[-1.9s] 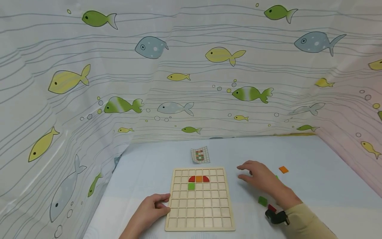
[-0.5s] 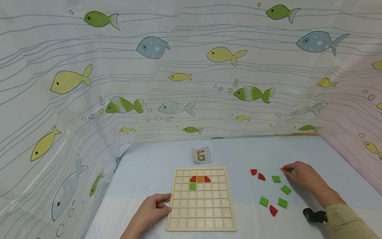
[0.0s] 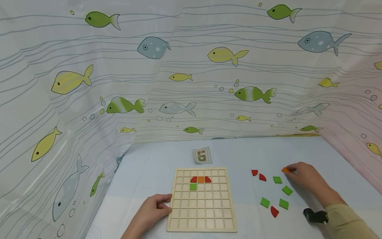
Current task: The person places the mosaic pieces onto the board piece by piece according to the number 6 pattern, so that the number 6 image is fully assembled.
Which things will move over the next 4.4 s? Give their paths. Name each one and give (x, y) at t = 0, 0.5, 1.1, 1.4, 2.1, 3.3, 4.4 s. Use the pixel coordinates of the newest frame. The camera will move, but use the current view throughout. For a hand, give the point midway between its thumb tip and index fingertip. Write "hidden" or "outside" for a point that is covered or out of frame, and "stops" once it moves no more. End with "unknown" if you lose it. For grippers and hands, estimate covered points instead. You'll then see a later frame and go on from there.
orange square mosaic tile: (286, 171) (282, 172) (258, 171) (244, 175) (216, 186) (194, 194) (193, 195)
right hand: (284, 174) (279, 175) (254, 175) (240, 179) (212, 189) (189, 198) (192, 198)

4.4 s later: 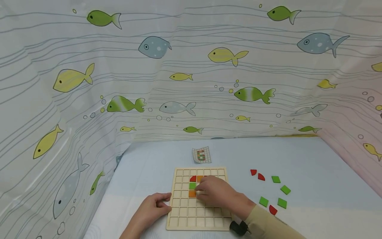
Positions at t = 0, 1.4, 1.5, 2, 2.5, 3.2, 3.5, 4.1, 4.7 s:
green square mosaic tile: (264, 202) hidden hidden hidden (263, 201) (252, 197) (243, 195) (225, 193) (211, 192)
right hand: (191, 197) (236, 193) (239, 193) (254, 198) (257, 207) (246, 201) (238, 199) (218, 196) (204, 195)

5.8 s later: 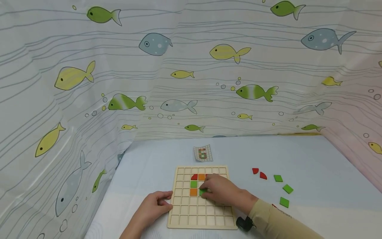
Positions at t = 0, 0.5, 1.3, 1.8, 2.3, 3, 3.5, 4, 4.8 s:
red quarter-circle mosaic tile: (263, 175) (263, 175) (263, 175) (263, 175) (263, 175) (263, 175) (259, 177) (247, 178) (225, 185)
right hand: (195, 196) (194, 195) (216, 188) (235, 184) (255, 181) (258, 181) (254, 183) (242, 183) (219, 189)

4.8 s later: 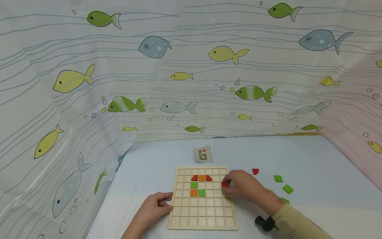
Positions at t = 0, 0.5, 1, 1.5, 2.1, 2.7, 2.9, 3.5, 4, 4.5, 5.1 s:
red quarter-circle mosaic tile: (225, 185) (216, 189) (210, 192) stops
right hand: (219, 190) (209, 194) (204, 196) (203, 198) (214, 192) (243, 187) (252, 187) (270, 186) (284, 189) stops

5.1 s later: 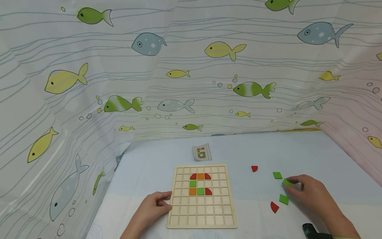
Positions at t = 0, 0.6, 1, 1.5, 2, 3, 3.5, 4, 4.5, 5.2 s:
green square mosaic tile: (287, 183) (269, 182) (256, 186) (240, 189) (228, 192) (211, 199) stops
right hand: (283, 187) (265, 187) (251, 190) (236, 193) (223, 196) (205, 204) (203, 205) (207, 203) (220, 195) (245, 178)

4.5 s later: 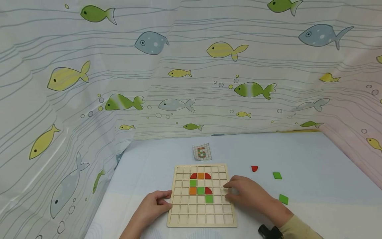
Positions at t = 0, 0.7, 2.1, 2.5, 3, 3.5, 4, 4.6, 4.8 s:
red quarter-circle mosaic tile: (254, 169) hidden (255, 169) (254, 173) (249, 176) (235, 185) (226, 193) (216, 200) (213, 202)
right hand: (221, 194) (245, 177) (250, 176) (250, 178) (245, 181) (231, 190) (220, 198) (211, 205) (208, 209)

